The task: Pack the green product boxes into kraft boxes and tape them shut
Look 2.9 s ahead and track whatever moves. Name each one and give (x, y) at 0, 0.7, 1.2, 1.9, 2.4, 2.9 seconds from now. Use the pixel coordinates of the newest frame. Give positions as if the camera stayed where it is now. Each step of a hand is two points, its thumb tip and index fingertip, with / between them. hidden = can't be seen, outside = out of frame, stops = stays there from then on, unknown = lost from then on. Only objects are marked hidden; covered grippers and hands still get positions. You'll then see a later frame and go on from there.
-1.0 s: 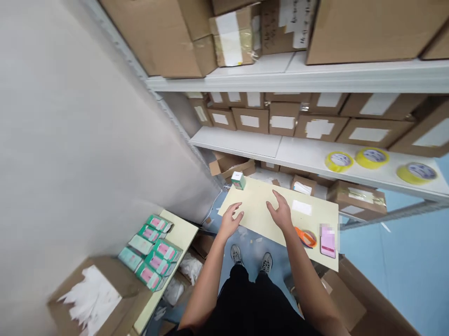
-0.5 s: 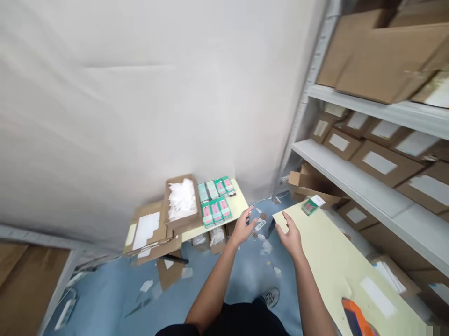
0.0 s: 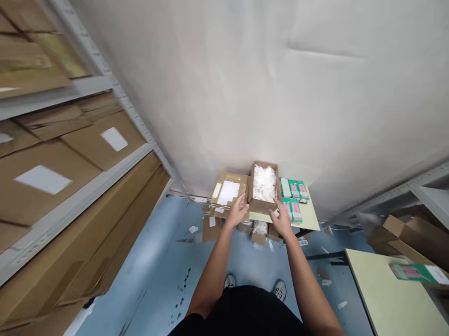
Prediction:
small kraft box with white labels: (228, 192) (228, 191) (228, 191) (221, 177) (249, 176) (332, 240)
left hand: (250, 205)/(246, 194) (224, 190)/(220, 187) (220, 189)/(219, 190) (208, 170)/(211, 171) (228, 171)/(234, 162) (303, 216)/(312, 203)
right hand: (272, 210)/(273, 199) (234, 197)/(235, 191) (233, 203)/(235, 196) (234, 183)/(238, 184) (270, 191)/(276, 186) (362, 284)/(374, 272)

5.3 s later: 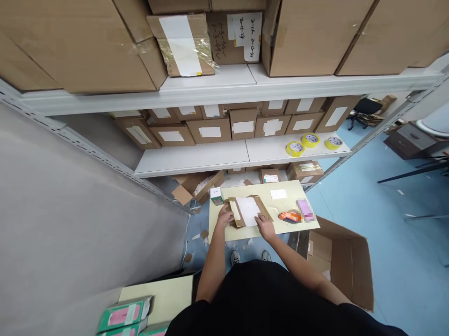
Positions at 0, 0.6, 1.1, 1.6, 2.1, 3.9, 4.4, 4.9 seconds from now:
small kraft box with white labels: (248, 211) (248, 208) (248, 210) (249, 208) (251, 211) (249, 207) (261, 208) (263, 202)
orange and blue tape dispenser: (290, 217) (290, 217) (290, 217) (290, 217) (290, 217) (291, 213) (304, 207) (299, 202)
left hand: (237, 211)/(231, 203) (221, 197)/(216, 194) (230, 208)/(228, 205) (241, 218)/(238, 209) (239, 212)/(233, 195) (246, 212)/(237, 202) (257, 218)/(247, 206) (257, 209)/(258, 197)
right hand: (259, 224)/(253, 218) (268, 215)/(266, 215) (264, 210)/(266, 203) (259, 214)/(260, 207) (263, 211)/(269, 202) (294, 219)/(293, 217) (309, 214)/(307, 215) (304, 210)/(302, 209)

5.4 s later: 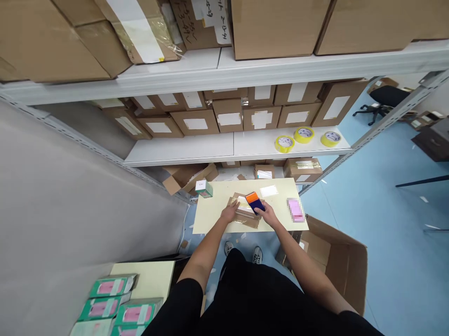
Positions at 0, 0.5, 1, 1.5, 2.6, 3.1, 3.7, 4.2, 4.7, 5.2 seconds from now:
orange and blue tape dispenser: (255, 203) (253, 209) (252, 209) (249, 208) (251, 204) (244, 204) (243, 204) (243, 202) (281, 211) (274, 214)
left hand: (233, 215)/(240, 203) (239, 199)/(241, 202) unknown
right hand: (255, 209)/(258, 208) (251, 219)/(251, 212) (249, 219)/(251, 214) (248, 219)/(250, 215) (253, 204)/(256, 206) (245, 204)/(251, 203) (244, 203)/(251, 203) (244, 203)/(252, 202) (279, 210)/(288, 211) (266, 212)/(273, 212)

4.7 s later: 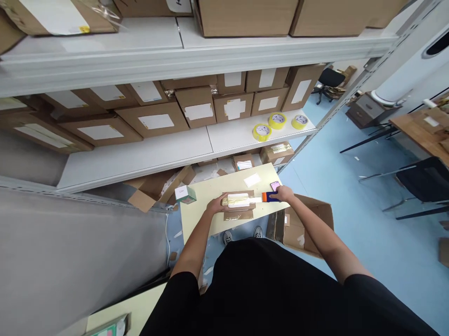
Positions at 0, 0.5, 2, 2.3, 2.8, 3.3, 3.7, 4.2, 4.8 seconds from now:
small kraft box with white labels: (238, 204) (239, 203) (238, 208) (227, 194) (228, 197) (228, 191) (229, 192) (230, 195) (230, 206)
left hand: (226, 208)/(225, 194) (227, 209)/(225, 194) (220, 202)/(214, 195) (214, 199)/(206, 194) (218, 207)/(213, 198) (215, 204)/(211, 195) (222, 196)/(222, 199) (225, 209)/(225, 207) (225, 219)/(226, 218)
right hand: (268, 197)/(276, 195) (256, 201)/(261, 199) (249, 194)/(252, 197) (245, 192)/(246, 190) unknown

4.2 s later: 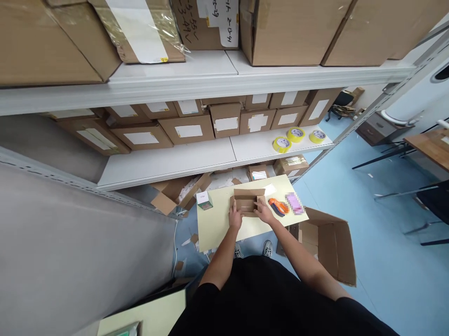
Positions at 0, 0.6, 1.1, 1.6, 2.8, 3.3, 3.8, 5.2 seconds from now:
small kraft box with white labels: (248, 203) (248, 214) (255, 214) (251, 222) outside outside outside outside
left hand: (242, 217)/(242, 215) (242, 227)/(243, 227) (248, 226)/(247, 226) unknown
right hand: (254, 210)/(252, 203) (261, 222)/(255, 213) (268, 223)/(267, 208) (266, 224)/(262, 209) outside outside outside outside

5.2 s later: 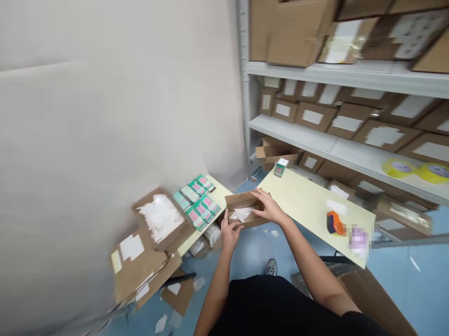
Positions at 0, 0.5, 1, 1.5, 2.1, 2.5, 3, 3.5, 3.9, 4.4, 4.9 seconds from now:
small kraft box with white labels: (246, 209) (310, 200) (309, 182) (302, 176) (302, 176) (302, 176) (302, 176) (302, 181) (304, 185) (301, 190) (287, 204)
green product box: (281, 168) (281, 168) (281, 168) (281, 168) (276, 165) (288, 160) (304, 188) (300, 194) (302, 194) (298, 197) (280, 209)
handful of white packing paper: (241, 215) (314, 198) (307, 173) (295, 165) (295, 165) (295, 165) hidden hidden hidden hidden hidden
left hand: (241, 226)/(240, 225) (291, 211)/(292, 209) (293, 192)/(295, 191) (287, 177)/(291, 171) (275, 159)/(273, 156) (277, 148)/(276, 147) (293, 178)/(290, 172) (293, 188)/(295, 183) (293, 190)/(296, 187) (290, 197)/(291, 199) (271, 213)/(272, 215)
right hand: (253, 211)/(250, 193) (322, 203)/(334, 189) (318, 187)/(328, 179) (298, 162)/(298, 162) (283, 160)/(280, 160) (303, 162)/(300, 165) (321, 185)/(319, 191) (314, 194)/(320, 196) (313, 199)/(322, 201) (321, 206)/(329, 201) (304, 216)/(307, 202)

